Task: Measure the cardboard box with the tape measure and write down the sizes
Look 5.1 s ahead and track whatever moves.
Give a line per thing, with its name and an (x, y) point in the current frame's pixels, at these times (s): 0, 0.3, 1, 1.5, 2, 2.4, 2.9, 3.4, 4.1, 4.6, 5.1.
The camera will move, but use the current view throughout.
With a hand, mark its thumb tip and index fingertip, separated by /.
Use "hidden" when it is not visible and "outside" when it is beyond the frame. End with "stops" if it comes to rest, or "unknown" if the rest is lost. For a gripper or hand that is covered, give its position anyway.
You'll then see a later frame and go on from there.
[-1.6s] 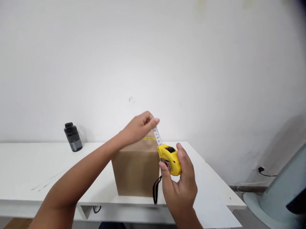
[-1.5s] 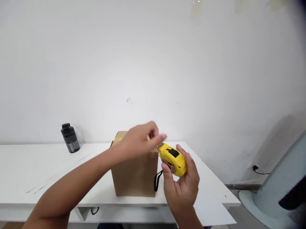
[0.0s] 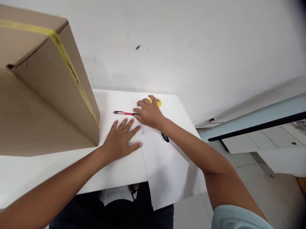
brown cardboard box with yellow tape: (45, 86) (45, 86) (45, 86) (45, 86) (45, 86) (45, 86) (45, 86) (45, 86) (45, 86) (45, 86) (17, 128)
red and black pen: (126, 113) (143, 108) (159, 132) (161, 132) (161, 132) (162, 133) (162, 133) (164, 131) (166, 130) (133, 144) (143, 174)
right hand: (137, 112)/(136, 110) (146, 116)/(146, 117) (146, 135)/(147, 137) (147, 135)/(149, 137) (147, 136)/(149, 137) (148, 136)/(150, 138) (148, 136)/(150, 138) (150, 134)/(152, 137) (150, 134)/(151, 137) (140, 136)/(126, 134) (43, 148)/(75, 136)

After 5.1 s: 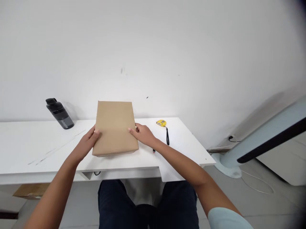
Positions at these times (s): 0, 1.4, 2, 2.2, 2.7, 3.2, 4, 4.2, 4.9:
brown cardboard box with yellow tape: (115, 128) (136, 140) (136, 140) (136, 140) (136, 140) (136, 140) (136, 140) (131, 142) (139, 141)
yellow tape measure: (162, 123) (155, 141) (168, 136) (169, 141) (166, 143) (167, 144) (174, 151) (171, 148) (175, 136)
left hand: (99, 131)/(102, 128) (145, 153)/(154, 144) (117, 150)/(120, 147) (110, 148)/(113, 145) (115, 157)/(116, 149) (113, 155)/(116, 150) (155, 158)/(152, 145) (152, 154)/(142, 145) (124, 156)/(125, 144)
right hand: (128, 129)/(131, 131) (157, 139)/(150, 130) (169, 140)/(169, 129) (170, 146)/(170, 135) (166, 149)/(166, 137) (166, 148)/(167, 137) (175, 154)/(177, 143) (173, 153)/(174, 142) (179, 138)/(176, 130)

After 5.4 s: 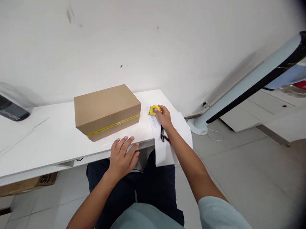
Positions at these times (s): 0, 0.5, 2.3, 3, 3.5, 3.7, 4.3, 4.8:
brown cardboard box with yellow tape: (107, 113) (107, 113) (107, 113) (107, 111) (106, 125) (109, 125) (109, 122) (109, 122)
yellow tape measure: (155, 111) (150, 102) (154, 92) (155, 120) (135, 126) (122, 120) (148, 110) (154, 117)
white sheet of paper: (171, 137) (166, 126) (159, 123) (156, 119) stops
left hand: (133, 154)/(136, 146) (157, 146)/(164, 140) (148, 113)/(145, 113) (99, 126)/(94, 115) (69, 143)/(74, 130) (86, 142)/(85, 129) (60, 129)/(63, 125) (67, 133)/(70, 126)
right hand: (154, 109)/(156, 106) (150, 99)/(153, 98) (154, 88)/(155, 90) (160, 115)/(156, 115) (138, 120)/(135, 116) (123, 116)/(122, 111) (151, 108)/(150, 101) (158, 119)/(156, 109)

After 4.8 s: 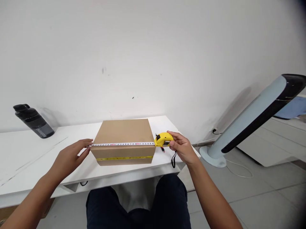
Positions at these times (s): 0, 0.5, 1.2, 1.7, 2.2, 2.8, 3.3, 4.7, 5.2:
brown cardboard box with yellow tape: (124, 142) (124, 142) (124, 142) (120, 139) (107, 141) (130, 140) (130, 140) (130, 140) (127, 145)
yellow tape measure: (164, 139) (166, 139) (172, 174) (190, 198) (175, 190) (152, 176) (156, 142) (159, 169) (149, 169)
left hand: (89, 148)/(92, 143) (87, 153)/(95, 141) (143, 180)/(144, 175) (159, 143)/(158, 127) (119, 159)/(117, 146) (126, 183)/(133, 173) (104, 158)/(108, 155) (141, 183)/(139, 169) (124, 174)/(114, 152)
right hand: (168, 142)/(165, 132) (170, 142)/(167, 132) (178, 178)/(176, 163) (199, 198)/(194, 191) unknown

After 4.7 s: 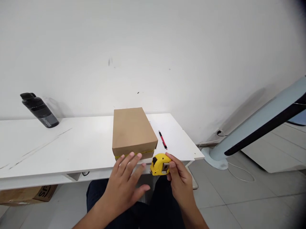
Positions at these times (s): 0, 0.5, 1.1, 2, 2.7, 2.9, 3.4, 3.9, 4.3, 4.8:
brown cardboard box with yellow tape: (133, 134) (129, 139) (122, 131) (117, 121) stops
yellow tape measure: (161, 165) (151, 164) (157, 155) (136, 163) (161, 144) (158, 142) (155, 139) (149, 170) (139, 146) (135, 143)
red and black pen: (163, 140) (163, 140) (163, 140) (163, 140) (163, 140) (163, 140) (163, 140) (163, 140) (163, 140) (159, 129)
left hand: (142, 177)/(141, 163) (125, 167)/(117, 145) (145, 138)/(142, 124) (114, 168)/(119, 165) (100, 142)/(106, 137) (99, 144)/(106, 137) (102, 141)/(102, 136) (136, 212)/(135, 176) (138, 158)/(134, 146) (159, 156)/(158, 150)
right hand: (170, 161)/(164, 154) (154, 153)/(150, 147) (162, 147)/(159, 155) (141, 168)/(137, 150) (163, 147)/(165, 135) (159, 147)/(161, 134) (157, 144)/(158, 131) (154, 172)/(151, 156) (139, 138)/(138, 143) (146, 128)/(146, 125)

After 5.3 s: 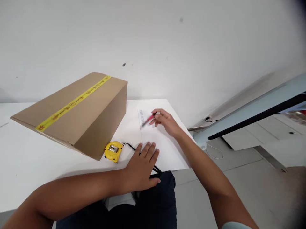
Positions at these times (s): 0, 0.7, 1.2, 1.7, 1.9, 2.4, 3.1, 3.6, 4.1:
red and black pen: (150, 119) (152, 119) (153, 120) (154, 119) (156, 119) (155, 120) (157, 119) (157, 119) (144, 128)
right hand: (152, 119)/(149, 116) (144, 117)/(151, 125) (145, 117)/(153, 125) (147, 118)/(154, 125) (148, 117)/(155, 125) (148, 118)/(154, 125) (149, 117)/(154, 125) (148, 117)/(154, 124) (145, 121)/(140, 119)

